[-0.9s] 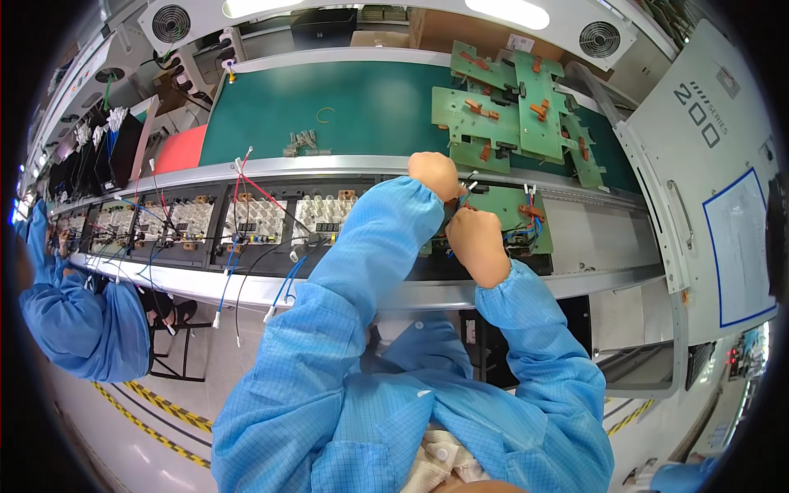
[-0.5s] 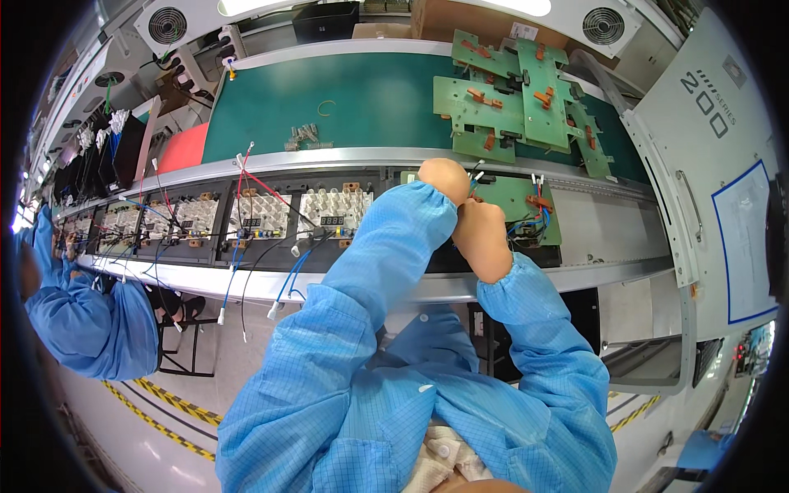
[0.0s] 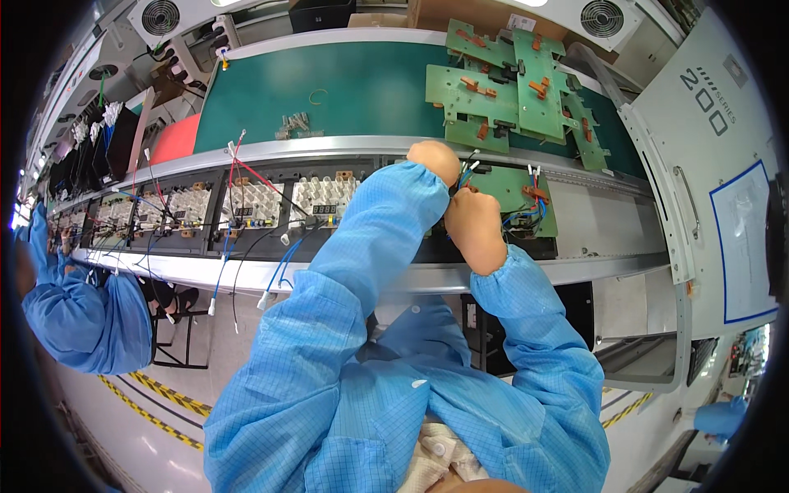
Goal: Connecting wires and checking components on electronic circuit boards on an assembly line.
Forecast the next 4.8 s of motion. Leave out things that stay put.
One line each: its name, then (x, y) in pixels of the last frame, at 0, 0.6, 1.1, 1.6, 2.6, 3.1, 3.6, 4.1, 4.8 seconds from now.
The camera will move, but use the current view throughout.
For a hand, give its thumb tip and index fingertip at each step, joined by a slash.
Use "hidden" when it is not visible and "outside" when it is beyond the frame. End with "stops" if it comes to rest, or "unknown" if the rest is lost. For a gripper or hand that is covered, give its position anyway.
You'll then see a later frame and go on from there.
blue and red wire bundle with white connectors: (462, 181) (466, 181) (459, 182) (464, 193) (468, 194) (470, 195) (471, 195) (461, 196) (461, 196)
left hand: (440, 174)/(438, 171) (462, 176)/(452, 168) (454, 190)/(456, 179) (456, 178)/(460, 164) (449, 226)/(446, 218) (442, 224)/(444, 216) (445, 239)/(444, 235) (439, 250)/(446, 228) (412, 364)/(427, 358)
right hand: (453, 206)/(461, 212) (448, 207)/(451, 210) (444, 212)/(451, 212) (482, 147)/(493, 156) (463, 151)/(467, 160) (464, 148)/(468, 152) (468, 161)/(465, 152) (506, 148)/(496, 132) (450, 252)/(468, 205)

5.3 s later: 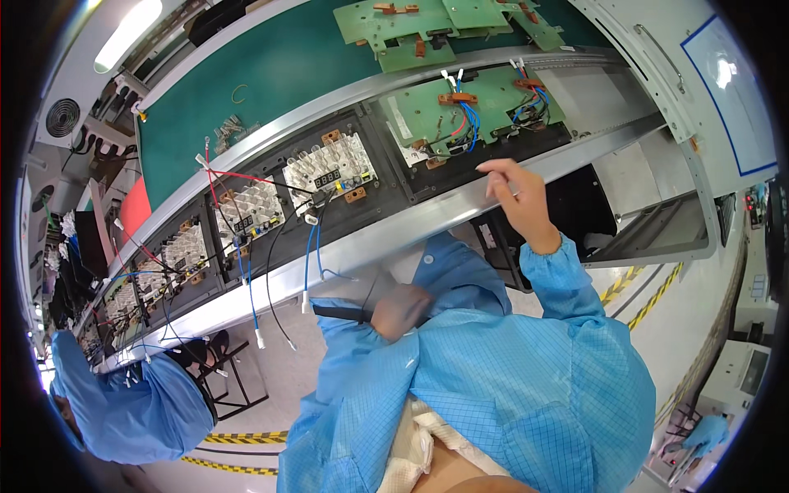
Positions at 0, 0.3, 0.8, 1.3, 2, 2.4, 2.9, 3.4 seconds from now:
black carrier tray with green cover plate: (471, 123) (471, 123) (471, 123) (507, 117) (549, 90) (549, 90) hidden hidden
blue and red wire bundle with white connectors: (466, 111) (466, 111) (466, 111) (502, 106) (553, 73) hidden hidden hidden
left hand: (424, 304)/(426, 299) (433, 310)/(435, 302) (436, 243)/(408, 193) (468, 231)/(456, 178) (551, 198)/(552, 170) (400, 336)/(402, 318) (422, 349)/(403, 310) (386, 398)/(392, 356)
right hand: (499, 172)/(490, 167) (566, 132)/(565, 115) (556, 126)/(548, 115) (579, 120)/(570, 110) (520, 142)/(502, 134) (510, 128)/(503, 124) (553, 84)/(559, 92) (491, 30)/(480, 33)

